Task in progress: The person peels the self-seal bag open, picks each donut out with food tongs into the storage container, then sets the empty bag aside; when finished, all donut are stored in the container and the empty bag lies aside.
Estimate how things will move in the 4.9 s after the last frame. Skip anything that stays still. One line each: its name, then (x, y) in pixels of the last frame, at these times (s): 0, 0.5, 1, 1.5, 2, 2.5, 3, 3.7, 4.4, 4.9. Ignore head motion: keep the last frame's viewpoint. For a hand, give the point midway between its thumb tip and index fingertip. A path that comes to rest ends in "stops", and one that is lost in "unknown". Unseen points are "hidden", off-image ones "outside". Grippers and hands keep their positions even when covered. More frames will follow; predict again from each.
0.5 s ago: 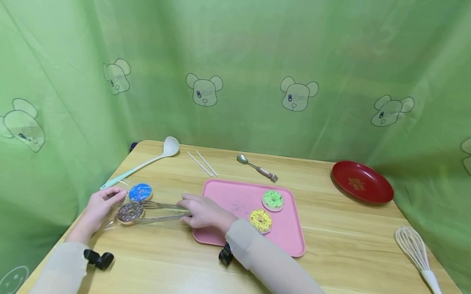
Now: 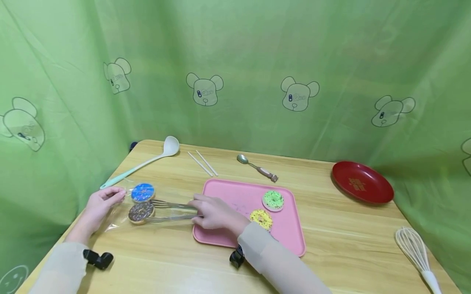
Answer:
metal food tongs: (182, 212) (195, 211) (211, 211) (233, 213) (262, 208) (269, 204) (272, 203) (253, 210) (217, 215) (201, 211)
chocolate sprinkled donut: (141, 212) (154, 209) (169, 205) (191, 205) (221, 195) (230, 192) stops
right hand: (202, 212) (214, 211) (229, 213) (252, 215) (278, 211) (283, 206) (286, 204) (267, 213) (231, 218) (214, 214)

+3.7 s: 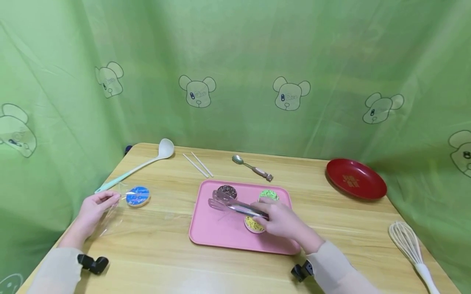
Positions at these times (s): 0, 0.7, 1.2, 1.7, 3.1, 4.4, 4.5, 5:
metal food tongs: (248, 209) (212, 215) (196, 212) (185, 207) (168, 205) (164, 209) (164, 209) (160, 210)
right hand: (262, 212) (227, 217) (210, 214) (201, 209) (186, 210) (179, 210) stops

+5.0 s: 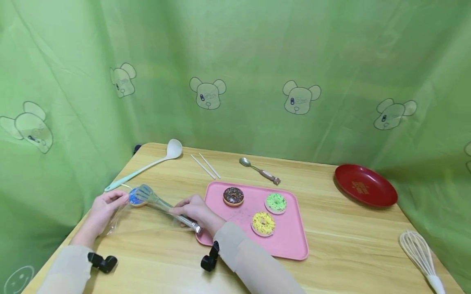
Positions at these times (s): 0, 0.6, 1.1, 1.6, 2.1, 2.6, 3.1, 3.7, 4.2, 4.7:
metal food tongs: (169, 210) (174, 210) (187, 212) (208, 219) (238, 230) (260, 241) (260, 240) (292, 224) (337, 226) (357, 231)
blue frosted donut: (139, 197) (139, 196) (150, 198) (171, 203) (199, 211) (219, 219) (219, 222) (224, 221) stops
clear self-seal plastic bag: (144, 212) (144, 212) (145, 212) (144, 212) (144, 213) (144, 214) (144, 214) (145, 214) (150, 216) (156, 219)
right hand: (183, 209) (189, 209) (203, 213) (226, 220) (255, 231) (277, 244) (277, 242) (308, 226) (349, 228) (368, 234)

